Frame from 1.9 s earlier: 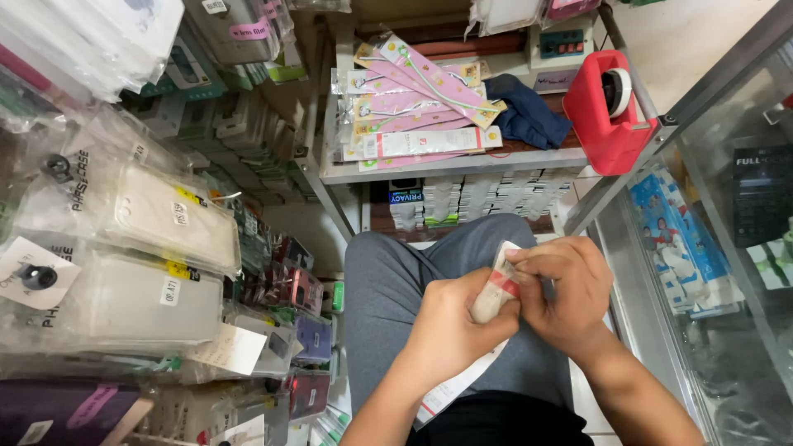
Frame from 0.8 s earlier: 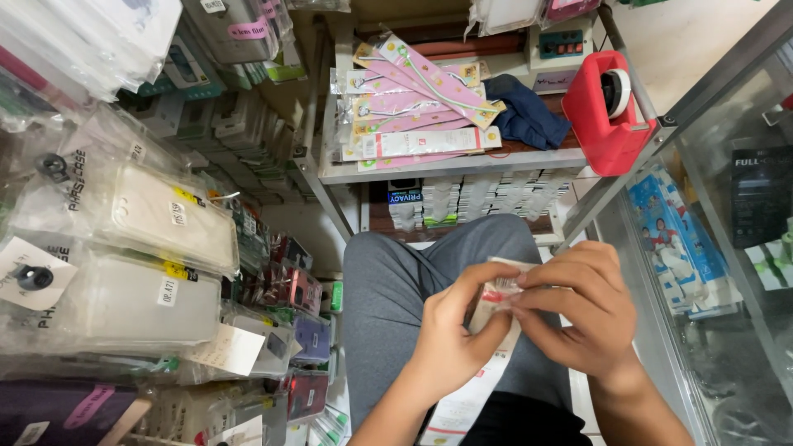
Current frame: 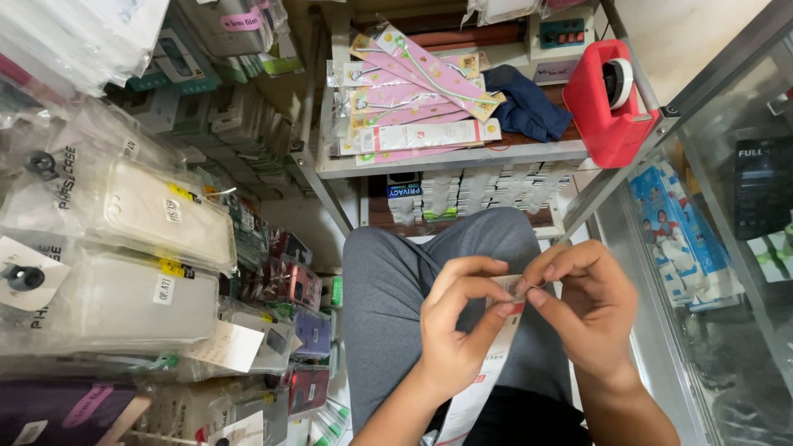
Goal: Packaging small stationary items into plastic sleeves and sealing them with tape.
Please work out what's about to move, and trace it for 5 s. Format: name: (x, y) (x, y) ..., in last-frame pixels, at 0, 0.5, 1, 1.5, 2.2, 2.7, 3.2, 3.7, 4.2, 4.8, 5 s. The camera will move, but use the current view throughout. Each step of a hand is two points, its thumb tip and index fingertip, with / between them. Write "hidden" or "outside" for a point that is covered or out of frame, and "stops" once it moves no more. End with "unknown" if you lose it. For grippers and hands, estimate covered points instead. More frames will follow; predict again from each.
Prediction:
long pink and white card packet in a clear plastic sleeve: (487, 368) (489, 369) (492, 370) (494, 374) (455, 332) (445, 310) (443, 306) (442, 307) (449, 323) (471, 375) (470, 365)
left hand: (509, 303)/(502, 297) (507, 301)/(501, 294) (506, 306)/(499, 299) (500, 304)/(492, 303) (441, 265)/(441, 261) (428, 254)/(426, 251) (424, 252)/(422, 249) (428, 253)/(421, 238) (447, 275)/(434, 256) (460, 328)/(459, 300) (460, 323)/(454, 285)
right hand: (532, 291)/(555, 275) (529, 289)/(561, 270) (530, 285)/(568, 261) (532, 278)/(569, 262) (547, 196)/(555, 196) (539, 172)/(537, 167) (548, 166)/(557, 163) (564, 172)/(561, 164) (537, 249)/(529, 234) (515, 313)/(520, 286) (518, 316)/(510, 301)

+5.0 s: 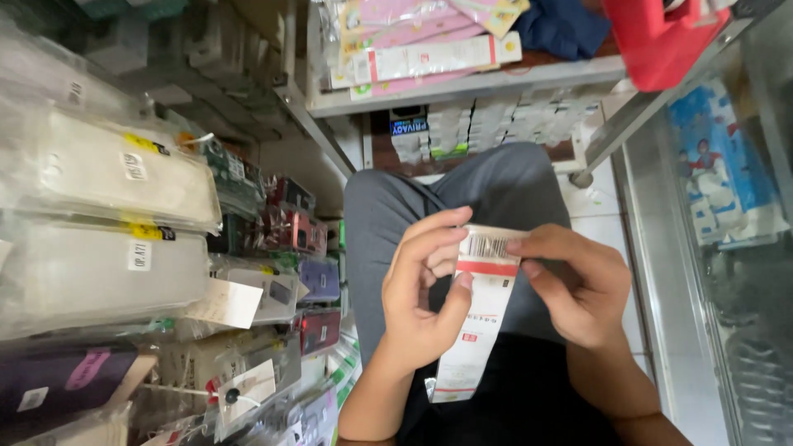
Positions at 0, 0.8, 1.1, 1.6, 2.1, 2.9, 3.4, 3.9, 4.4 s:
long pink and white card packet in a clear plastic sleeve: (476, 317) (478, 299) (480, 298) (470, 304) (468, 307) (475, 307) (484, 315) (490, 320) (492, 333)
left hand: (466, 273)/(458, 231) (440, 242)/(430, 199) (354, 203)/(317, 168) (468, 230)/(455, 202) (481, 223)/(458, 225) (457, 232)/(448, 214) (303, 185)/(286, 169) (339, 215)/(324, 190) (351, 231)/(344, 195)
right hand: (531, 265)/(523, 248) (517, 248)/(528, 230) (518, 247)/(526, 226) (510, 247)/(507, 226) (503, 252)/(512, 242) (516, 250)/(522, 218) (523, 254)/(532, 221) (529, 252)/(533, 221) (534, 257)/(540, 218)

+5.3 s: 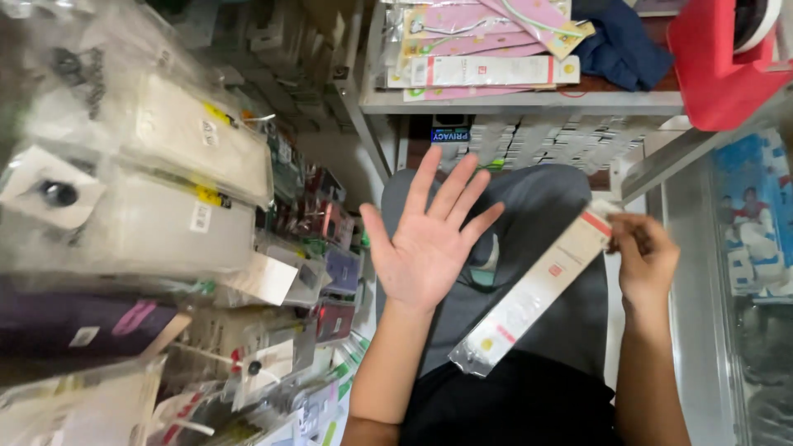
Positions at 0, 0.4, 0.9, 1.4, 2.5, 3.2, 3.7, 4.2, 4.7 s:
long pink and white card packet in a clear plastic sleeve: (540, 287) (542, 305) stops
left hand: (356, 207)/(436, 152) (542, 238)/(535, 207) (508, 250)/(514, 234) (496, 231)/(504, 222) (487, 226)/(497, 219) (489, 217)/(501, 214) (445, 193)/(530, 171) (476, 275)/(571, 248) (493, 300)/(567, 270)
right hand: (618, 226)/(613, 219) (617, 260)/(637, 239) outside (785, 81)/(788, 92) (772, 104)/(760, 115) (765, 117)/(749, 123) (594, 224)/(599, 209) (577, 280)/(577, 253) (571, 295)/(574, 270)

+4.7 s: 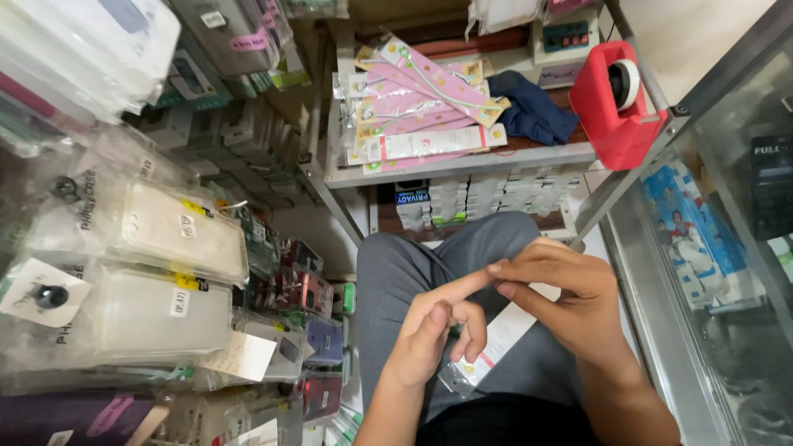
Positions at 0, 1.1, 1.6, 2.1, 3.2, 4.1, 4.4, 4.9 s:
left hand: (435, 300)/(498, 272) (470, 284)/(484, 307) (457, 283)/(442, 306) (398, 280)/(458, 286) (425, 281)/(469, 275) (395, 280)/(462, 227) (411, 311)/(421, 297) (364, 319)/(387, 310)
right hand: (501, 290)/(497, 268) (503, 277)/(512, 249) (506, 285)/(503, 275) (475, 309)/(459, 281) (484, 301)/(477, 258) (522, 290)/(517, 259) (665, 164)/(660, 162) (655, 102)/(656, 116)

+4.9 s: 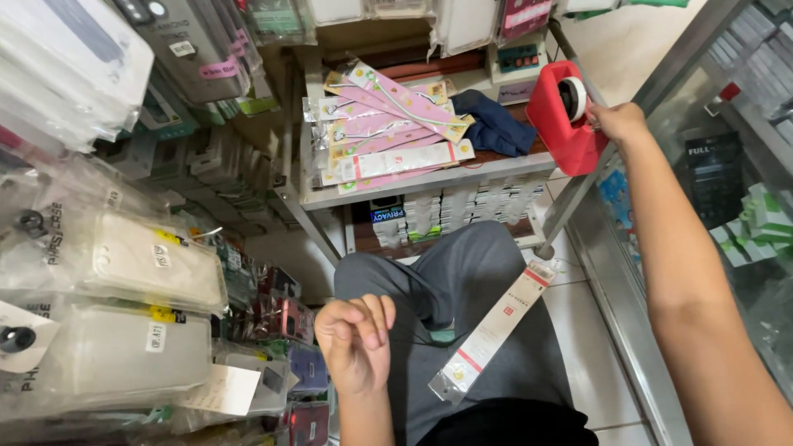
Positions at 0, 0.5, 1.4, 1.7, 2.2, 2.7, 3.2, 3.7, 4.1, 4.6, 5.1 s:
left hand: (338, 333)/(360, 322) (330, 330)/(363, 319) (356, 339)/(389, 314) (356, 336)/(388, 309) (364, 326)/(396, 280) (370, 327)/(397, 277) (427, 338)/(435, 254) (448, 345)/(443, 258) (468, 346)/(446, 261) (474, 310)/(444, 256) (458, 311)/(434, 262)
right hand: (591, 108)/(594, 120) (594, 117)/(599, 127) (598, 126)/(596, 138) (592, 132)/(593, 144) (594, 130)/(595, 140) (588, 155)/(581, 158) (498, 303)/(498, 293) (485, 301)/(487, 286) (487, 299)/(492, 285) (474, 308)/(469, 286) (477, 323)/(481, 290)

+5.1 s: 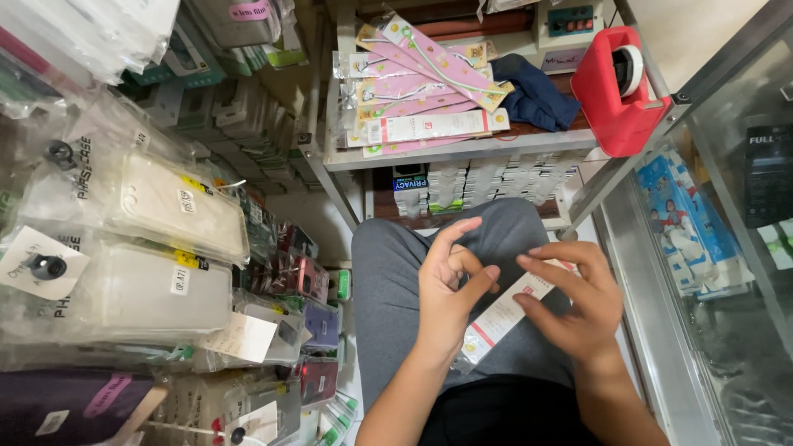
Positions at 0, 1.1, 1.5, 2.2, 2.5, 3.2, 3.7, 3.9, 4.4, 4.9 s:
long pink and white card packet in a clear plastic sleeve: (511, 307) (511, 307) (511, 307) (511, 307) (511, 307) (517, 312) (519, 313) (525, 267) (552, 229) (620, 140)
left hand: (499, 275)/(479, 222) (422, 303)/(473, 216) (419, 305)/(489, 225) (519, 289)/(513, 232) (535, 294)/(536, 245) (407, 244)/(413, 228) (356, 263)/(365, 231) (355, 243)/(358, 209) (516, 165)/(502, 115) (509, 234)/(496, 172)
right hand: (517, 289)/(529, 255) (520, 258)/(535, 222) (521, 256)/(525, 248) (539, 274)/(549, 263) (542, 274)/(556, 253) (522, 337)/(498, 301) (515, 335)/(509, 322) (531, 279)/(531, 268) (540, 213)/(538, 192) (637, 107)/(653, 80)

